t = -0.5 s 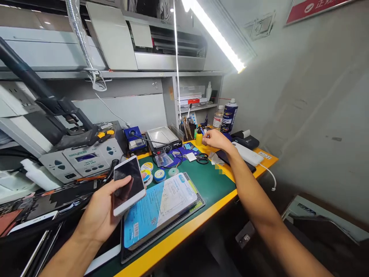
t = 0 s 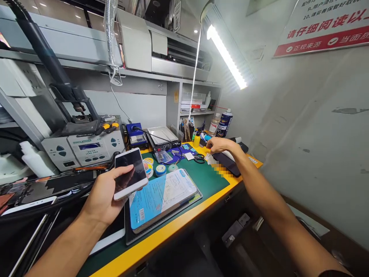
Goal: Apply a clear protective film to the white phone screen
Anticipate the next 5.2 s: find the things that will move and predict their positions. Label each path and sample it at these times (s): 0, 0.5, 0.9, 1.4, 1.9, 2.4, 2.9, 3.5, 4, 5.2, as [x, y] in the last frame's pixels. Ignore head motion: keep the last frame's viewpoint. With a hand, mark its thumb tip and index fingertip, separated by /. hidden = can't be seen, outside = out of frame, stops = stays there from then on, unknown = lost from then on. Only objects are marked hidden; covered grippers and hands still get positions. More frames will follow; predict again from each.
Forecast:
white smartphone: [135, 174] [134, 175] [133, 175] [133, 173] [133, 173] [131, 174] [135, 176] [136, 176] [135, 175] [148, 187]
small white wiping cloth: [210, 159] [210, 159] [207, 155] [150, 150] [140, 173] [140, 182] [143, 162] [146, 172] [148, 182] [148, 153]
right hand: [206, 152]/[206, 149] [209, 142]/[209, 140] [202, 148]/[204, 148] [159, 150]/[154, 146] [138, 182]/[150, 173] [141, 186]/[141, 185] [144, 171]/[150, 170] [146, 179]/[157, 174] [148, 188]/[157, 185] [155, 151]/[163, 159]

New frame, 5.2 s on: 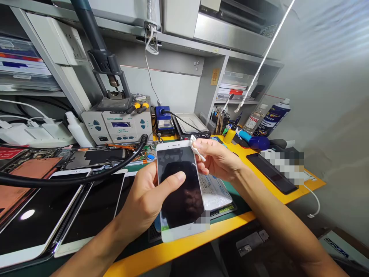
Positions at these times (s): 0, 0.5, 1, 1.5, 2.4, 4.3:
white smartphone: [180, 189] [181, 188] [162, 168] [165, 172] [167, 174] [147, 165]
small white wiping cloth: [196, 148] [196, 153] [199, 182] [227, 164] stops
left hand: [189, 174]/[190, 162] [189, 171]/[188, 160] [169, 155]/[164, 150] [172, 158]/[165, 151] [172, 159]/[170, 155] [159, 155]/[149, 151]
right hand: [194, 144]/[200, 154] [192, 149]/[198, 160] [202, 185]/[201, 179] [234, 165]/[237, 169] [240, 130]/[243, 136] [284, 133]/[278, 144]

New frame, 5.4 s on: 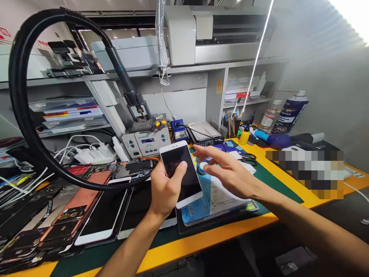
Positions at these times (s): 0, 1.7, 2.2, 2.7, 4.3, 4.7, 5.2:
white smartphone: [181, 174] [175, 173] [177, 173] [184, 178] [204, 202] [209, 198] [210, 197]
left hand: [185, 162]/[183, 159] [180, 158]/[174, 158] [181, 160]/[174, 157] [190, 160]/[186, 155] [216, 193]/[211, 180] [211, 196]/[228, 197] [213, 197]/[231, 200]
right hand: [205, 167]/[192, 149] [249, 112]/[252, 107] unknown

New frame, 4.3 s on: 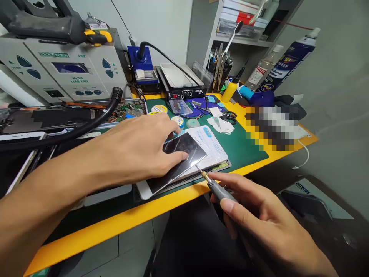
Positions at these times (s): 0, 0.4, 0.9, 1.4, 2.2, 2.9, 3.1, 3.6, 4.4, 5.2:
white smartphone: [171, 164] [177, 160] [180, 158] [179, 159] [178, 159] stops
gray pen-shaped rotary tool with brass tip: [226, 199] [225, 193] [222, 195] [222, 196] [222, 196] [218, 198] [214, 202] [221, 195] [214, 196] [210, 194]
left hand: [187, 153]/[183, 138] [181, 157]/[203, 157] [183, 159]/[206, 161] [185, 161]/[206, 162] [185, 167]/[206, 161] [184, 167]/[205, 162] [183, 168]/[205, 162] [183, 167]/[205, 162] [181, 171]/[205, 162] [182, 172]/[203, 162]
right hand: [220, 197]/[210, 176] [220, 193]/[213, 175] [218, 195]/[211, 177] [217, 195]/[210, 178] [216, 194]/[211, 178] [214, 195]/[208, 180] [210, 201]/[205, 183] [216, 192]/[210, 176] [208, 185]/[199, 169] [203, 186]/[195, 168]

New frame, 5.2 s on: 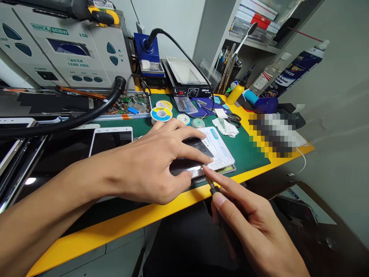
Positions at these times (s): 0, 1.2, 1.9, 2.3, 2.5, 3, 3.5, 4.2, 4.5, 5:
gray pen-shaped rotary tool with brass tip: [219, 200] [220, 200] [220, 200] [219, 199] [216, 202] [216, 201] [215, 201] [213, 204] [214, 203] [216, 200]
left hand: [190, 175]/[212, 165] [186, 173]/[211, 165] [186, 174]/[211, 165] [183, 175]/[211, 165] stops
right hand: [214, 191]/[202, 170] [212, 192]/[201, 169] [211, 193]/[200, 170] [211, 193]/[199, 170] [211, 194]/[199, 171] [211, 195]/[200, 174] [208, 193]/[198, 171] [207, 195]/[196, 173] [207, 192]/[196, 172] [208, 191]/[198, 169]

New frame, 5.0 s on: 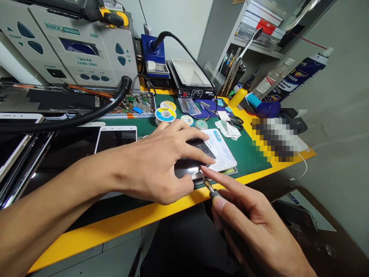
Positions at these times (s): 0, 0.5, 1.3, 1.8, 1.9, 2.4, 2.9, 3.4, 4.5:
gray pen-shaped rotary tool with brass tip: [219, 202] [219, 202] [225, 196] [221, 197] [219, 199] [226, 194] [220, 199] stops
left hand: [186, 178]/[214, 167] [187, 178]/[214, 166] [185, 177]/[215, 166] [186, 176]/[215, 166] [187, 177]/[215, 166] [186, 177]/[216, 165] [187, 177]/[214, 166] [186, 176]/[215, 165] [177, 181]/[213, 165]
right hand: [211, 192]/[200, 170] [211, 193]/[201, 169] [219, 185]/[212, 167] [216, 189]/[207, 171] [214, 191]/[204, 173] [219, 185]/[210, 167] [212, 191]/[202, 172] [217, 187]/[207, 169] [214, 188]/[204, 171]

